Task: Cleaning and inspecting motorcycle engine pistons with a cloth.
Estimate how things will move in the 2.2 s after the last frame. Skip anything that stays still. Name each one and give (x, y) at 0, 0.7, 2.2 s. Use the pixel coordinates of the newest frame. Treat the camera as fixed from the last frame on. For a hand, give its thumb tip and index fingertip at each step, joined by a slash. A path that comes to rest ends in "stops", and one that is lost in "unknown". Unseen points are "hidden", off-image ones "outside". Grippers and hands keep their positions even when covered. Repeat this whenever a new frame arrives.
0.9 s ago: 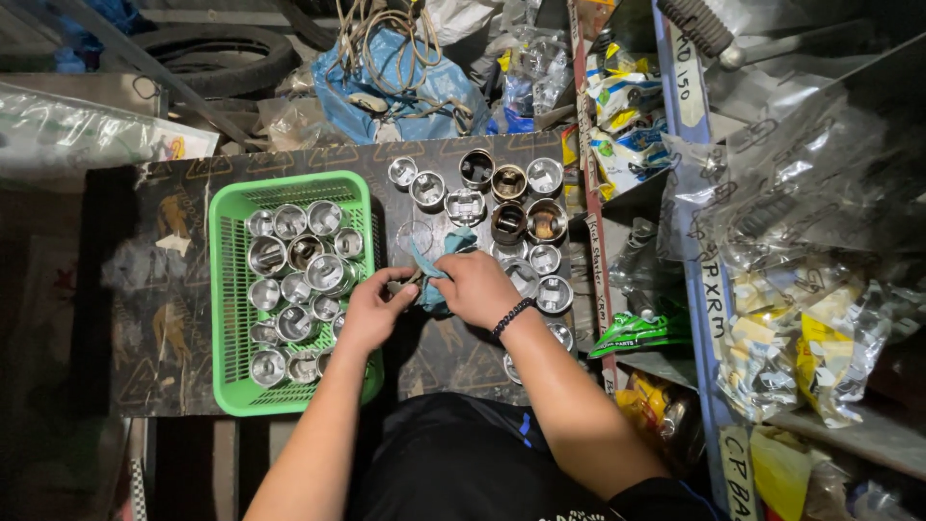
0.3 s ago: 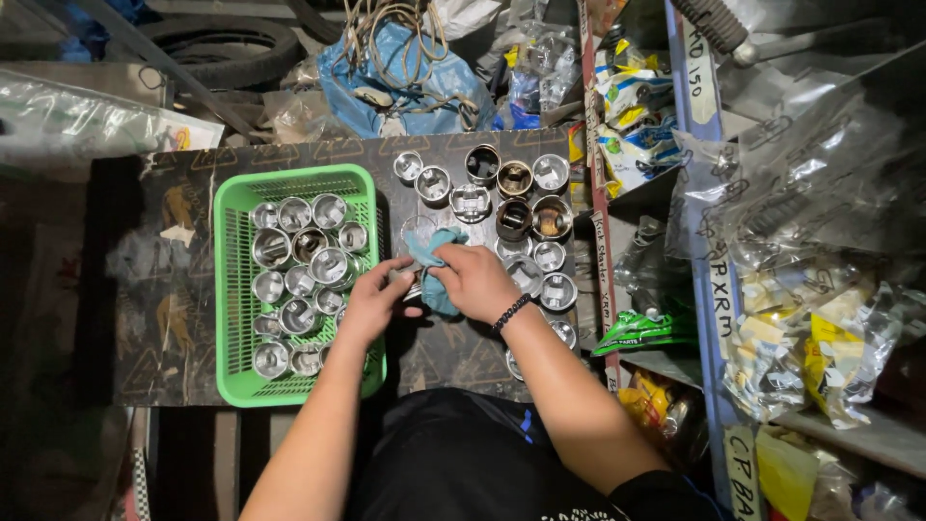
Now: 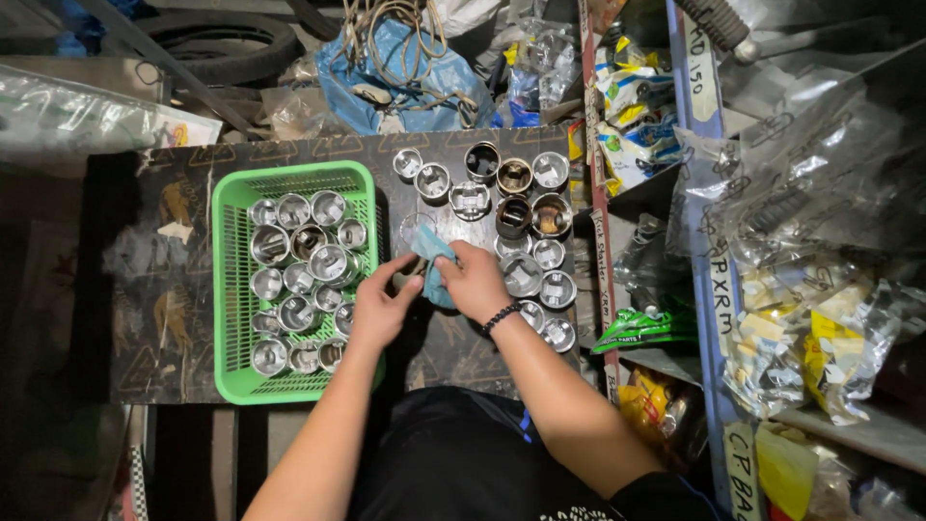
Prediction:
blue cloth: (435, 263) (440, 268) (448, 294)
left hand: (422, 283)/(415, 259) (439, 307)/(417, 254) (436, 293)/(401, 257)

